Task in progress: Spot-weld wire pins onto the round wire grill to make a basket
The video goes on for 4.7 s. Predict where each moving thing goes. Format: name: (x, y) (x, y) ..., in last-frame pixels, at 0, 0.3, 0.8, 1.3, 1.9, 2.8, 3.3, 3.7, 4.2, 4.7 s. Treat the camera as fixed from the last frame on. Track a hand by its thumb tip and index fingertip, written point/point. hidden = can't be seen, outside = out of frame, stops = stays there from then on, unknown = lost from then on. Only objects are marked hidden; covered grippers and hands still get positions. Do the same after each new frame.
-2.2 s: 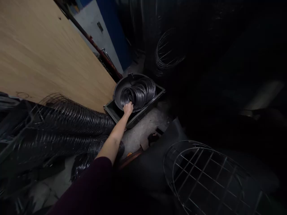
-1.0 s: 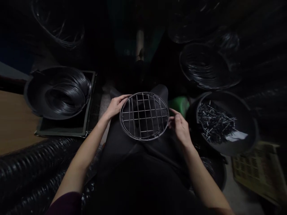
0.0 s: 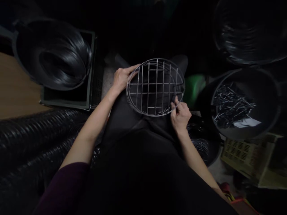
round wire grill basket: (155, 87) (155, 88) (152, 89) (155, 87) (154, 87) (148, 87) (150, 86) (155, 78) (163, 68) (160, 72)
short wire pin: hidden hidden hidden hidden hidden hidden hidden hidden (252, 89) (185, 93)
right hand: (171, 105)/(171, 99) (157, 115)/(170, 101) (173, 106)/(174, 98) (180, 92)/(182, 83) (176, 95)/(175, 88) (165, 110)/(179, 95) (223, 89)/(226, 85) (221, 88)/(219, 87) (258, 86)/(250, 88) (185, 95)/(183, 90)

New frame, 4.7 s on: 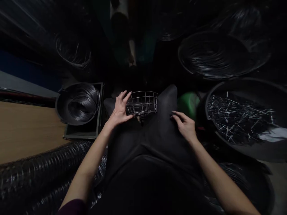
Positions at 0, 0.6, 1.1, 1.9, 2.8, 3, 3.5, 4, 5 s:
round wire grill basket: (142, 103) (141, 94) (139, 84) (138, 79) (135, 76) (133, 72) (134, 71) (131, 83) (138, 81)
short wire pin: (172, 115) (133, 100) (131, 86) (131, 79) hidden hidden hidden hidden hidden
short wire pin: hidden hidden hidden hidden hidden hidden hidden (139, 94) (133, 79)
left hand: (137, 116)/(130, 93) (129, 105)/(127, 86) (127, 93)/(125, 73) (126, 87)/(123, 67) (127, 78)/(116, 48) (126, 73)/(115, 43) (119, 82)/(105, 63) (122, 93)/(109, 72) (129, 87)/(124, 70)
right hand: (171, 117)/(170, 112) (137, 103)/(132, 99) (135, 90)/(130, 87) (135, 83)/(129, 80) (136, 69)/(137, 67) (135, 64)/(140, 65) (164, 83)/(160, 89) (137, 95)/(139, 92) (138, 84)/(132, 81)

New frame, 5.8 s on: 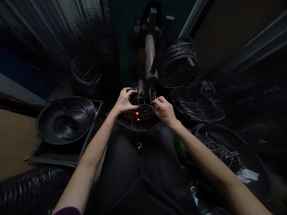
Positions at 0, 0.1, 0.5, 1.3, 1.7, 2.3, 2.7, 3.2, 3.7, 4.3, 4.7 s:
round wire grill basket: (141, 105) (143, 106) (142, 101) (137, 93) (137, 93) (142, 98) (140, 100) (139, 115) (144, 115) (145, 109) (143, 109)
short wire pin: hidden hidden hidden hidden (211, 132) (208, 132) (205, 133) (160, 131) (145, 118) (146, 109) (145, 104)
left hand: (140, 108)/(139, 93) (140, 107)/(139, 93) (141, 99)/(138, 86) (120, 123)/(113, 112) (125, 123)/(118, 112) (131, 112)/(121, 93) (129, 111)/(116, 94) (132, 126)/(130, 107) (138, 124)/(139, 109) (139, 116)/(140, 101) (140, 114)/(139, 99)
right hand: (151, 105)/(151, 105) (151, 104)/(151, 104) (153, 98)/(153, 97) (204, 144)/(202, 142) (212, 134)/(210, 130) (201, 137)/(204, 143) (203, 133)/(203, 135) (160, 133)/(159, 131) (149, 122)/(144, 118) (149, 112)/(145, 110) (149, 110)/(146, 107)

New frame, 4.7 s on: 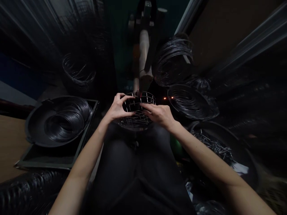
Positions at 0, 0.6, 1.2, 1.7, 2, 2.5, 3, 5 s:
round wire grill basket: (138, 110) (136, 101) (135, 99) (130, 105) (135, 115) (140, 114) (141, 110) (133, 96)
short wire pin: hidden hidden hidden (141, 115) (131, 119) (137, 116) (141, 111) hidden
left hand: (135, 114)/(134, 99) (133, 104)/(132, 89) (126, 114)/(115, 91) (121, 117)/(111, 96) (124, 126)/(126, 108) (128, 123)/(133, 108) (131, 118)/(136, 103) (129, 105)/(127, 79)
right hand: (144, 111)/(142, 107) (145, 99)/(146, 99) (162, 114)/(159, 121) (141, 120)/(141, 114) (129, 120)/(132, 122) (142, 122)/(138, 115) (145, 115)/(141, 112) (168, 101)/(169, 99)

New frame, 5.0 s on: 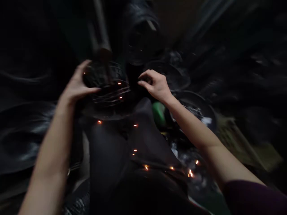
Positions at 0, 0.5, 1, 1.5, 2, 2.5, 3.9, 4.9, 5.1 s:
round wire grill basket: (107, 85) (98, 81) (98, 81) (98, 81) (112, 86) (113, 101) (120, 99) (116, 93) (114, 90)
short wire pin: hidden hidden hidden hidden (177, 115) (139, 113) (116, 100) hidden hidden
left hand: (101, 96)/(88, 64) (96, 115)/(80, 105) (99, 115)/(86, 102) (99, 114)/(85, 102) (102, 103)/(81, 86) (101, 115)/(80, 96) (115, 107)/(108, 93) (111, 95)/(102, 82) (109, 90)/(101, 76)
right hand: (141, 81)/(142, 78) (175, 113)/(173, 112) (179, 113)/(178, 112) (184, 117)/(180, 114) (177, 114)/(176, 114) (140, 120)/(140, 116) (121, 103)/(119, 102) (118, 89)/(118, 89) (116, 83)/(116, 83)

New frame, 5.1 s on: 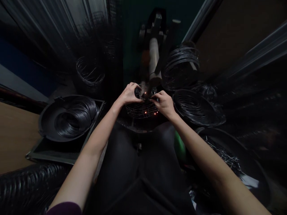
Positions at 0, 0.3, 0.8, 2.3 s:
round wire grill basket: (143, 103) (141, 101) (140, 108) (145, 109)
short wire pin: hidden hidden (163, 148) (146, 109)
left hand: (143, 102)/(140, 91) (136, 108)/(129, 88) (130, 113)/(125, 99) (142, 113)/(143, 100)
right hand: (151, 99)/(151, 99) (165, 103)/(159, 107) (164, 146)/(163, 149) (150, 112)/(146, 110)

